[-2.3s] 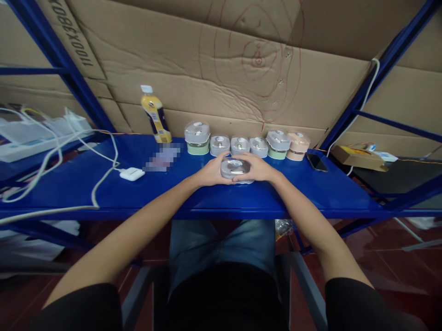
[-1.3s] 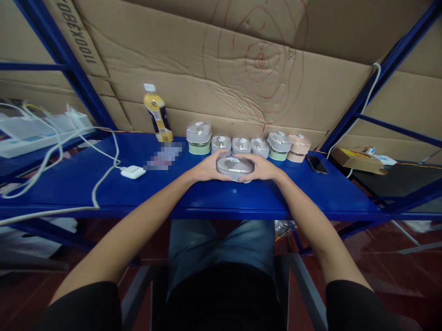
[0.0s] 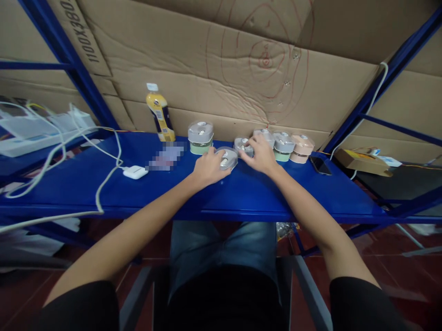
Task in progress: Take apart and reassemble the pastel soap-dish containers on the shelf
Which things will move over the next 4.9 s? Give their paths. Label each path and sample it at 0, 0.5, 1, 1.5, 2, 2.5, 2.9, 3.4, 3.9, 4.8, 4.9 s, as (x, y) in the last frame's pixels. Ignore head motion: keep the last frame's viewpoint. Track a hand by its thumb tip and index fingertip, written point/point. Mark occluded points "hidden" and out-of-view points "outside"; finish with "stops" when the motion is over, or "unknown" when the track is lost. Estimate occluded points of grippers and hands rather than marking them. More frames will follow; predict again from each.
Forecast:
gray soap dish with clear lid: (227, 159) (237, 170) (239, 171) (228, 151) (239, 171) (240, 173) (237, 171) (223, 152) (225, 146) stops
gray soap dish with clear lid: (200, 131) (200, 131) (200, 131) (200, 131) (200, 131) (200, 131) (200, 131) (200, 131) (204, 132) (238, 170) (240, 170)
left hand: (231, 170)/(226, 156) (234, 185)/(234, 153) (238, 181)/(238, 173) (227, 159)/(224, 154) (238, 183)/(235, 158) (241, 191)/(236, 151) (236, 187)/(234, 160) (224, 163)/(220, 149) (215, 135)/(195, 119) (235, 185)/(237, 152) (235, 184)/(236, 152)
right hand: (238, 153)/(241, 145) (232, 176)/(233, 154) (253, 152)/(256, 144) (253, 151)/(257, 142) (242, 174)/(241, 151) (231, 185)/(229, 160) (232, 185)/(231, 158) (241, 163)/(243, 155) (244, 162)/(246, 159) (233, 185)/(232, 156) (238, 174)/(240, 151)

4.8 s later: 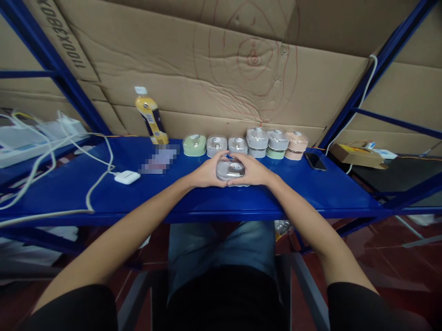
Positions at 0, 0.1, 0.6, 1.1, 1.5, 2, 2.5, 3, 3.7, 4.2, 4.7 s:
gray soap dish with clear lid: (231, 169) (233, 169) (230, 161) (231, 166) (233, 169) (227, 147) (238, 136) stops
green soap dish with clear lid: (195, 144) (195, 144) (195, 144) (195, 144) (195, 144) (195, 144) (195, 144) (196, 145) (204, 122) (233, 171) (232, 171)
left hand: (229, 185)/(231, 151) (229, 184)/(230, 151) (226, 167)/(230, 159) (228, 173)/(230, 155) (233, 184)/(229, 151) (229, 158)/(216, 138) (245, 139)/(228, 127) (214, 139)/(201, 124) (210, 134)/(192, 118) (231, 186)/(235, 155) (230, 181)/(234, 170)
right hand: (227, 185)/(225, 156) (231, 174)/(233, 150) (247, 152)/(253, 142) (244, 161)/(245, 143) (232, 183)/(225, 159) (254, 139)/(248, 137) (269, 134)/(258, 137) (269, 132)/(258, 140) (259, 135)/(258, 140) (230, 188)/(227, 154) (246, 152)/(251, 144)

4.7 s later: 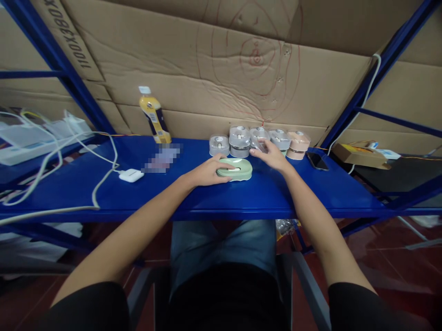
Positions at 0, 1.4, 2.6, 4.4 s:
gray soap dish with clear lid: (259, 135) (259, 135) (259, 135) (247, 137)
gray soap dish with clear lid: (219, 145) (219, 145) (219, 145) (207, 149)
gray soap dish with clear lid: (240, 136) (240, 136) (240, 136) (226, 135)
green soap dish with clear lid: (235, 169) (236, 170) (236, 171) (205, 133)
gray soap dish with clear lid: (240, 152) (240, 152) (240, 152) (226, 151)
gray soap dish with clear lid: (259, 152) (259, 152) (259, 152) (246, 151)
gray soap dish with clear lid: (280, 139) (280, 139) (280, 139) (267, 138)
green soap dish with clear lid: (282, 153) (282, 153) (282, 153) (265, 152)
pink soap dish with clear lid: (299, 141) (299, 141) (299, 141) (285, 140)
pink soap dish with clear lid: (296, 154) (296, 154) (296, 154) (284, 153)
left hand: (232, 180)/(237, 169) (236, 186)/(235, 152) (236, 187)/(236, 155) (198, 131)/(196, 131)
right hand: (248, 152)/(254, 143) (233, 181)/(229, 157) (231, 185)/(227, 161) (293, 133)/(289, 138)

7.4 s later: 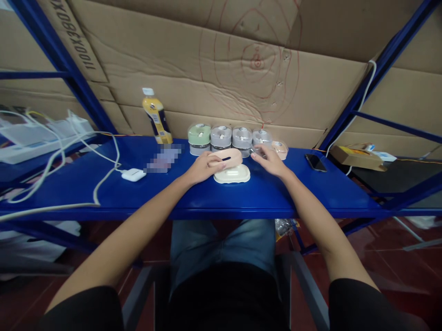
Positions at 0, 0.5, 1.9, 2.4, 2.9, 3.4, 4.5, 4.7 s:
pink soap dish with clear lid: (226, 160) (234, 168) (296, 166) (292, 149) stops
pink soap dish with clear lid: (280, 150) (280, 150) (280, 150) (280, 150) (277, 151) (279, 167) (223, 154) (230, 162)
left hand: (225, 166)/(224, 163) (236, 184)/(229, 154) (234, 180)/(233, 162) (234, 180)/(233, 164) (234, 180)/(233, 165) (236, 184)/(233, 162) (224, 160)/(220, 157) (229, 168)/(224, 156)
right hand: (249, 156)/(250, 149) (232, 179)/(229, 159) (291, 166)/(307, 160) (288, 154)/(302, 151) (280, 165)/(278, 148) (268, 165)/(282, 159) (249, 158)/(251, 149) (249, 162)/(249, 148)

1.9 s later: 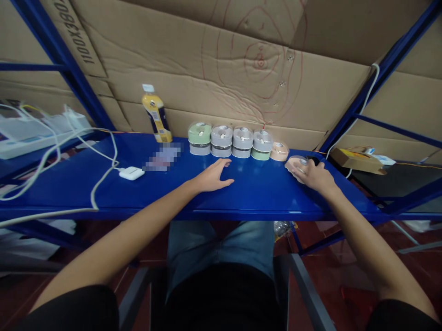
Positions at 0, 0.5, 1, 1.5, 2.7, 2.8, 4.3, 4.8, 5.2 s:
pink soap dish with clear lid: (298, 168) (294, 151) stops
pink soap dish with clear lid: (279, 151) (279, 151) (278, 152) (280, 169) (224, 154) (231, 162) (239, 171) (264, 159) (279, 151)
left hand: (234, 181)/(233, 162) (234, 181)/(233, 165) (234, 181)/(233, 166) (236, 185)/(234, 162) (225, 161)/(220, 157) (229, 168)/(224, 156) (238, 186)/(233, 156) (234, 179)/(233, 162) (235, 179)/(233, 164)
right hand: (292, 168)/(308, 162) (288, 155)/(302, 153) (280, 166)/(279, 149) (268, 167)/(282, 160) (250, 158)/(252, 150) (249, 163)/(249, 149) (239, 183)/(234, 158) unknown

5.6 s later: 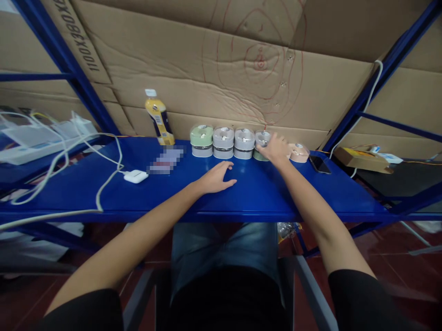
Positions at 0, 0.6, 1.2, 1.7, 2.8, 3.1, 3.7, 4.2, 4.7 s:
gray soap dish with clear lid: (263, 140) (273, 124) (238, 171) (238, 173) (239, 171) (238, 171) (239, 173) (241, 171) (301, 142)
left hand: (237, 180)/(236, 167) (238, 179)/(234, 162) (233, 182)/(229, 156) (234, 186)/(233, 160) (236, 182)/(232, 157) stops
right hand: (259, 145)/(274, 137) (269, 135)/(281, 122) (249, 186)/(237, 159) (240, 175)/(240, 153) (242, 179)/(237, 156) (236, 184)/(230, 161) (238, 184)/(232, 161) (247, 184)/(239, 157) (294, 143)/(310, 135)

